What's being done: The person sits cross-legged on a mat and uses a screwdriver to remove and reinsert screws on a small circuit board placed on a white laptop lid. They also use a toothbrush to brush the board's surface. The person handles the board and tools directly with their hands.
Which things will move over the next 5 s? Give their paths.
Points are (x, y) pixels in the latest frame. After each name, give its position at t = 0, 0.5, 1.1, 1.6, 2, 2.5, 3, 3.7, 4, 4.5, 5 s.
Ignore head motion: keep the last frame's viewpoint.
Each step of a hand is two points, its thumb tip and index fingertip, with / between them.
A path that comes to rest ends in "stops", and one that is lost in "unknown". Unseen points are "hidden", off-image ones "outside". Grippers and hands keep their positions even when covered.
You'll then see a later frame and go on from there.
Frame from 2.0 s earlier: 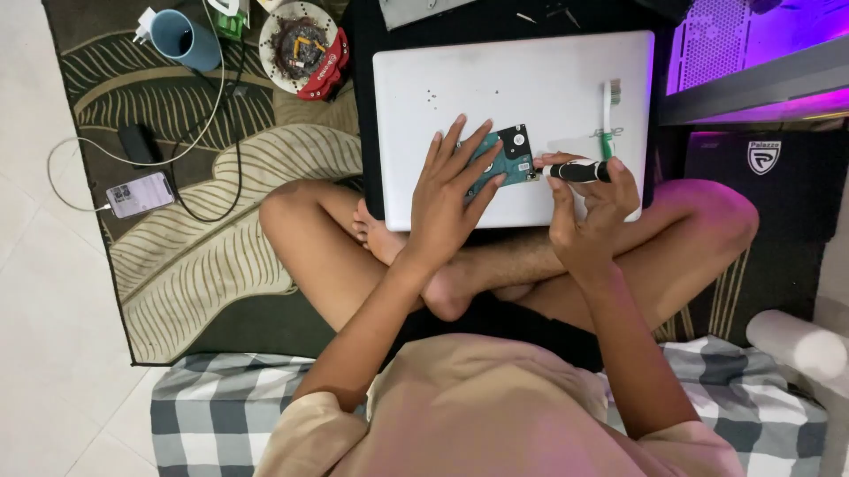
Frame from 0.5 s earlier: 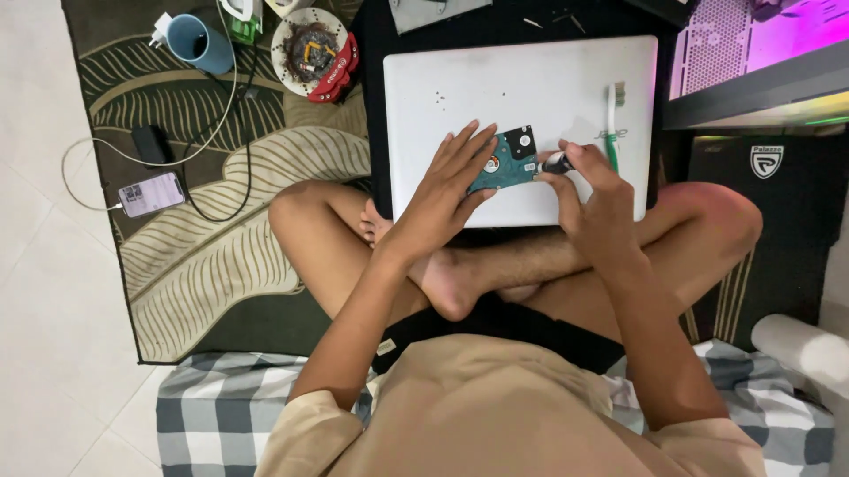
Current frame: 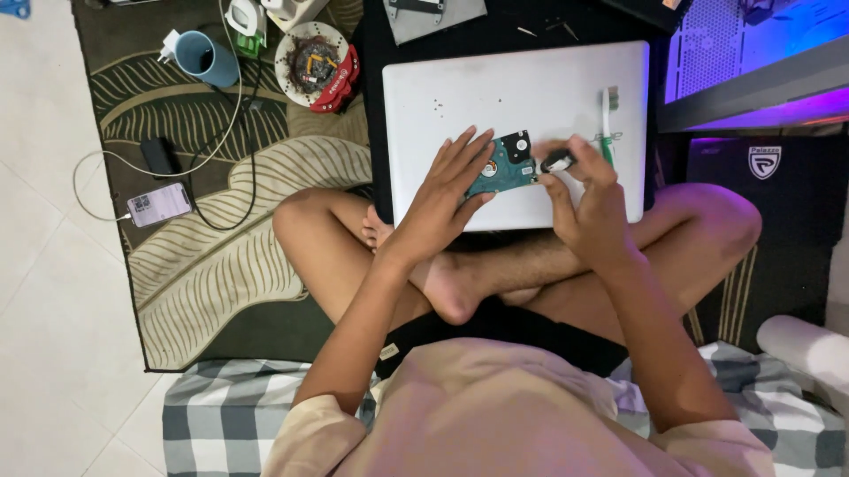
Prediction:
black and white screwdriver: (557, 162) (553, 167) (553, 165) (549, 167) (552, 167) (545, 172) (545, 172) (634, 266) (632, 275) (626, 273) (595, 287)
tiny black screw: (442, 117) (442, 117) (442, 117) (442, 117) (442, 117) (442, 117) (444, 114) (525, 228) (524, 230) (524, 231) hidden
left hand: (496, 194)/(497, 143) (494, 193)/(496, 144) (495, 193)/(499, 144) (495, 193)/(498, 144) (495, 192)/(498, 143) (441, 131)/(435, 118) (445, 115)/(436, 121) (508, 222)/(525, 225) (512, 228)/(532, 231) (512, 231)/(528, 236) (512, 227)/(528, 229)
right hand: (540, 176)/(574, 133) (537, 181)/(573, 144) (541, 181)/(572, 143) (537, 187)/(562, 153) (546, 181)/(573, 149) (540, 181)/(549, 159) (538, 182)/(550, 161) (724, 278)/(574, 224) (737, 309)/(572, 231) (548, 252)/(605, 221) (527, 256)/(556, 243)

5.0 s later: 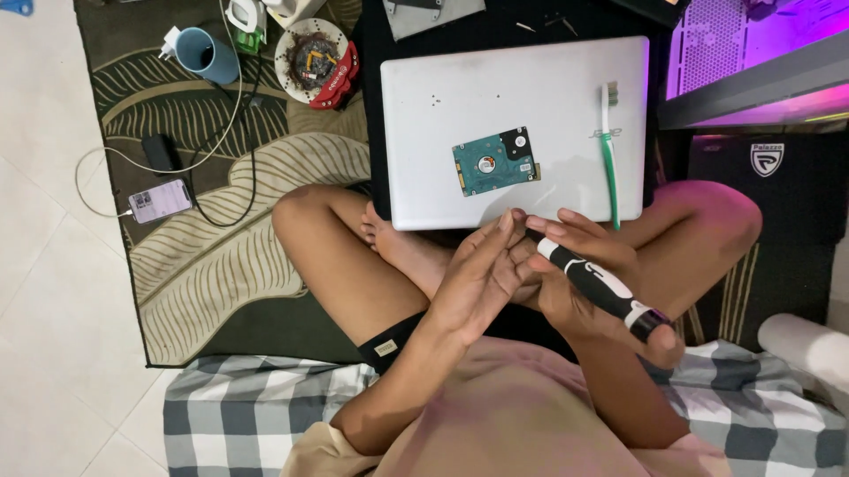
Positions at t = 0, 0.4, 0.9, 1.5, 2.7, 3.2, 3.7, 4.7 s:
black and white screwdriver: (593, 282) (600, 280) (604, 277) (590, 183) (556, 160) (555, 173) (558, 172) (551, 183)
left hand: (510, 222)/(526, 224) (514, 223)/(535, 223) (519, 216)/(530, 216) (484, 179)/(486, 150) stops
right hand: (524, 251)/(554, 238) (532, 248)/(567, 228) (532, 245)/(605, 247) (559, 188)/(651, 168) (521, 168)/(597, 130) (527, 183)/(600, 155) (530, 178)/(596, 152) (525, 191)/(590, 171)

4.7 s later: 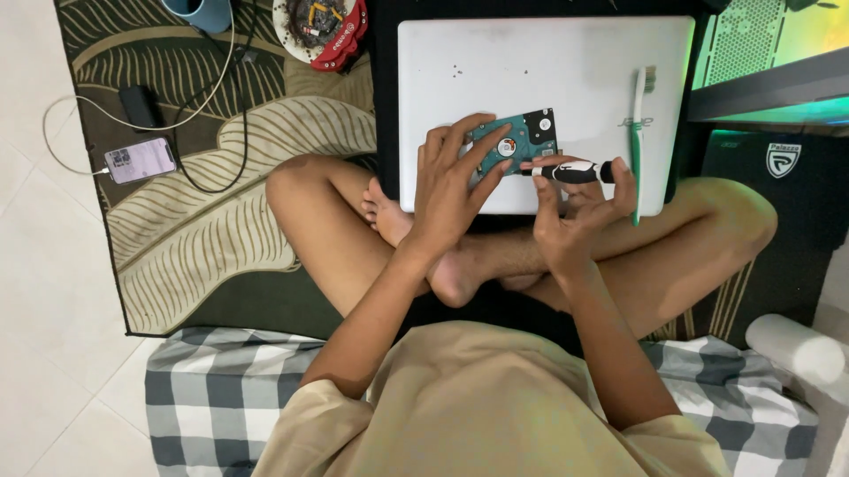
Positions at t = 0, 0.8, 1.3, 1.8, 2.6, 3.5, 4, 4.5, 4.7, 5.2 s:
black and white screwdriver: (572, 171) (573, 170) (549, 166) (541, 172) (541, 170) (543, 183) (535, 167) stops
right hand: (542, 177)/(616, 161) (543, 176)/(616, 162) (517, 175)/(571, 152) (531, 181)/(566, 155) (528, 177)/(559, 155) (525, 187)/(565, 173) (521, 179)/(550, 150) (515, 181)/(545, 150) (527, 177)/(550, 150) (522, 180)/(544, 150)

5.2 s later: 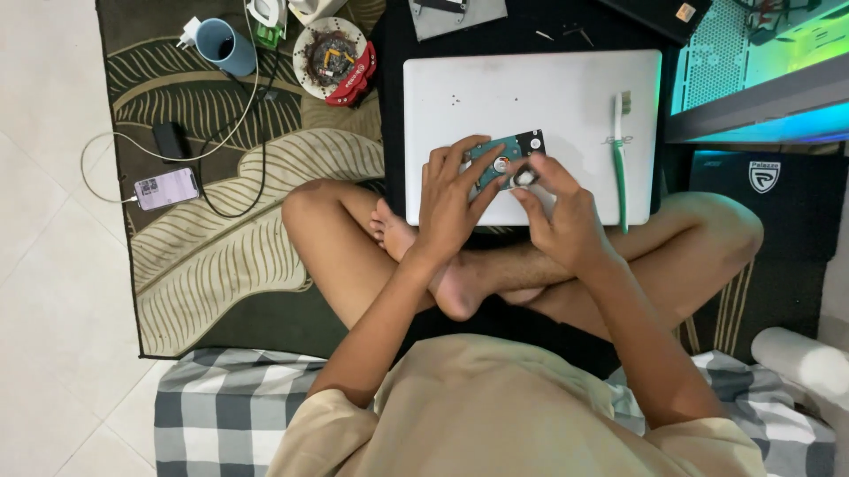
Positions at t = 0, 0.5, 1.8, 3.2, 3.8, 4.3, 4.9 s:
black and white screwdriver: (525, 176) (522, 177) (586, 203) (634, 246) (639, 243) (641, 244) (681, 231)
left hand: (503, 181)/(504, 148) (502, 181)/(502, 148) (507, 182)/(510, 153) (447, 87)/(442, 84) (446, 87)/(445, 84) (447, 87)/(437, 83) (480, 145)/(490, 157)
right hand: (516, 192)/(533, 163) (515, 192)/(529, 167) (550, 204)/(605, 179) (606, 251)/(683, 228) (607, 249)/(687, 227) (610, 248)/(693, 225) (639, 236)/(764, 211)

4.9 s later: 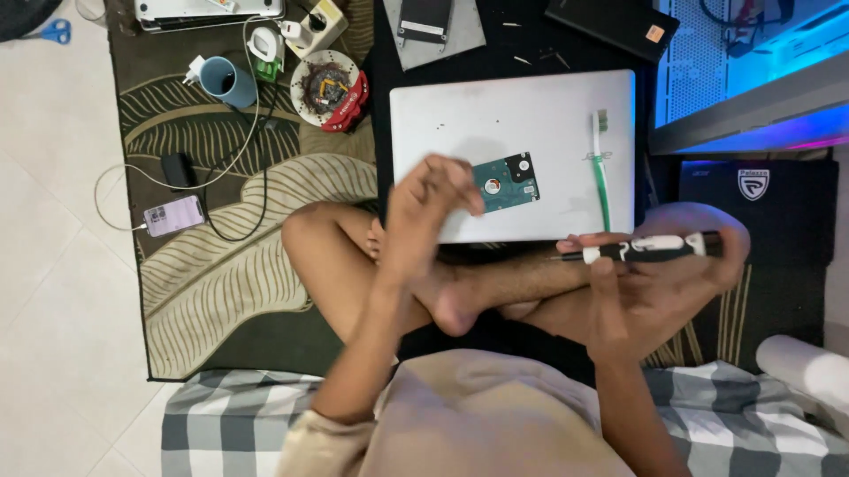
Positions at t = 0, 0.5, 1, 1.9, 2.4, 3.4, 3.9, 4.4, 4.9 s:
black and white screwdriver: (643, 248) (638, 330) (628, 331) (599, 333) (625, 305) (532, 153) (514, 158) (507, 157) (506, 155)
left hand: (454, 171)/(466, 182) (492, 263)/(516, 213) (493, 272)/(515, 217) (509, 263)/(509, 215) (499, 254)/(510, 215) (491, 193)/(473, 164) (491, 194)/(473, 166) (488, 215)/(473, 164) (488, 217)/(463, 168)
right hand: (606, 253)/(717, 227) (694, 367)/(553, 279) (541, 331)/(541, 284) (670, 378)/(554, 288) (598, 305)/(565, 270) (510, 165)/(556, 128) (502, 168)/(530, 135) (503, 168)/(517, 134) (489, 173)/(506, 137)

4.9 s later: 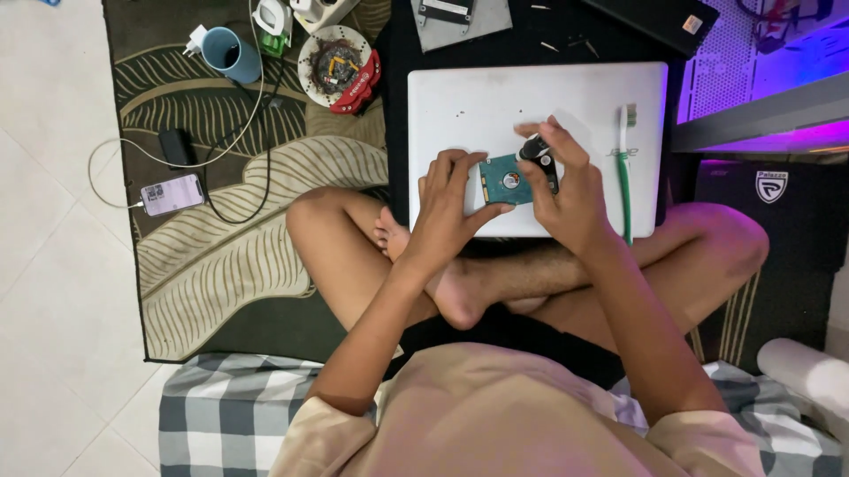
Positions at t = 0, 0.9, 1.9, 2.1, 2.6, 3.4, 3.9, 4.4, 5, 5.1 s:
black and white screwdriver: (535, 147) (539, 149) (536, 154) (538, 150) (609, 151) (624, 166) (628, 167) (646, 278) (632, 282) (628, 284)
tiny black screw: (458, 117) (458, 117) (458, 117) (458, 117) (458, 117) (459, 114) (457, 156) (490, 194) (531, 241) (533, 241)
left hand: (509, 210)/(485, 158) (510, 211)/(487, 160) (511, 210)/(487, 161) (511, 211)/(488, 161) (512, 210)/(487, 155) (461, 118)/(454, 122) (455, 148)/(451, 150) (519, 236)/(529, 200) (525, 243)/(532, 211) (526, 243)/(532, 213)
right hand: (513, 165)/(537, 128) (525, 159)/(552, 123) (522, 162)/(550, 128) (524, 160)/(555, 126) (574, 162)/(659, 133) (596, 174)/(688, 147) (599, 175)/(693, 154) (744, 304)/(606, 256) (703, 288)/(567, 245) (707, 305)/(571, 249)

